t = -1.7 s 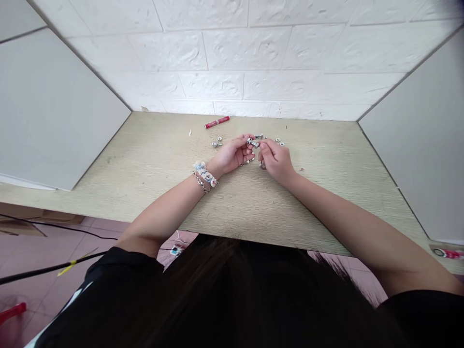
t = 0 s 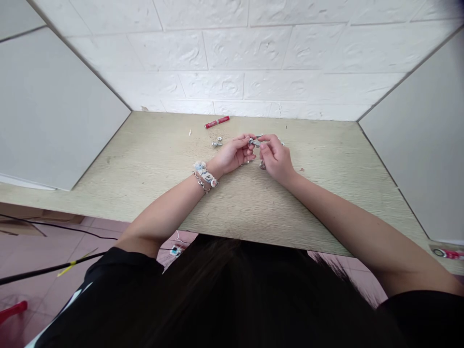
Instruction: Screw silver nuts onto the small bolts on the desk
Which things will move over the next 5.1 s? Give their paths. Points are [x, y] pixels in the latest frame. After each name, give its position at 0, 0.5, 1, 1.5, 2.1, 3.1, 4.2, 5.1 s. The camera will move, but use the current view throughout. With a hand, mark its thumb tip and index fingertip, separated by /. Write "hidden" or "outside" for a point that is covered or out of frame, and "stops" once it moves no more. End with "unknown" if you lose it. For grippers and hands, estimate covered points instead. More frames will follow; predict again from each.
left hand: [250, 138]/[254, 139] [250, 138]/[252, 139] [250, 139]/[253, 139] [250, 138]/[253, 139] [251, 140]/[252, 139] [251, 139]/[252, 139] [262, 141]/[262, 145] [265, 147]/[263, 141]
right hand: [259, 143]/[257, 143] [259, 143]/[256, 149] [256, 147]/[258, 147] [253, 148]/[257, 147] [256, 146]/[258, 154] [252, 150]/[258, 149] [254, 147]/[257, 147] [258, 144]/[261, 146]

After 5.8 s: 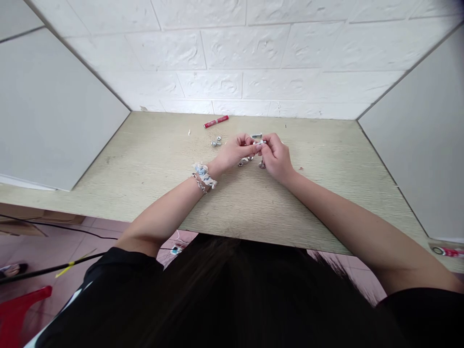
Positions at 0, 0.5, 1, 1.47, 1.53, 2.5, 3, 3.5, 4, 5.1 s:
left hand: [267, 146]/[247, 148] [265, 142]/[254, 154] [264, 140]/[254, 155] [258, 137]/[251, 152] [258, 138]/[251, 152] [257, 136]/[249, 152] [259, 139]/[252, 155] [257, 139]/[250, 154] [256, 138]/[253, 152] [258, 142]/[252, 155]
right hand: [260, 145]/[261, 145] [257, 142]/[260, 147] [265, 138]/[264, 154] [255, 144]/[258, 143] [255, 143]/[258, 145] [252, 149]/[254, 143] [254, 144]/[256, 150] [252, 147]/[255, 142] [254, 144]/[253, 147] [258, 144]/[253, 147]

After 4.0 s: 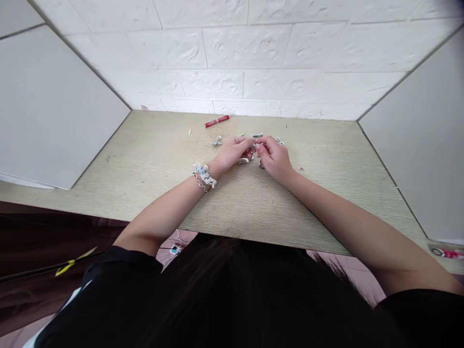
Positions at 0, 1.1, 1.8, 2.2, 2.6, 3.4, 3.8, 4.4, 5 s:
right hand: [255, 144]/[254, 147] [258, 144]/[254, 147] [259, 143]/[254, 149] [254, 144]/[253, 146] [251, 149]/[252, 144] [253, 146]/[252, 148] [256, 144]/[254, 152] [252, 155]/[257, 149] [254, 150]/[259, 149]

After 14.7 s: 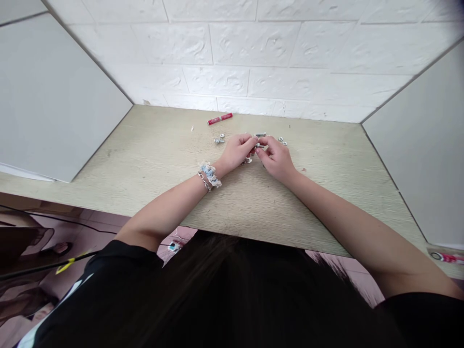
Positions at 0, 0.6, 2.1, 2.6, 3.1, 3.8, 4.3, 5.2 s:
left hand: [256, 139]/[251, 153] [257, 139]/[251, 153] [257, 142]/[251, 153] [258, 142]/[252, 155] [260, 144]/[253, 158] [259, 138]/[254, 157] [266, 146]/[254, 156] [267, 156]/[255, 155]
right hand: [253, 148]/[255, 147] [255, 147]/[256, 149] [256, 148]/[254, 147] [256, 149]/[255, 148] [259, 150]/[256, 152] [257, 146]/[258, 149] [261, 143]/[259, 150] [264, 141]/[259, 145]

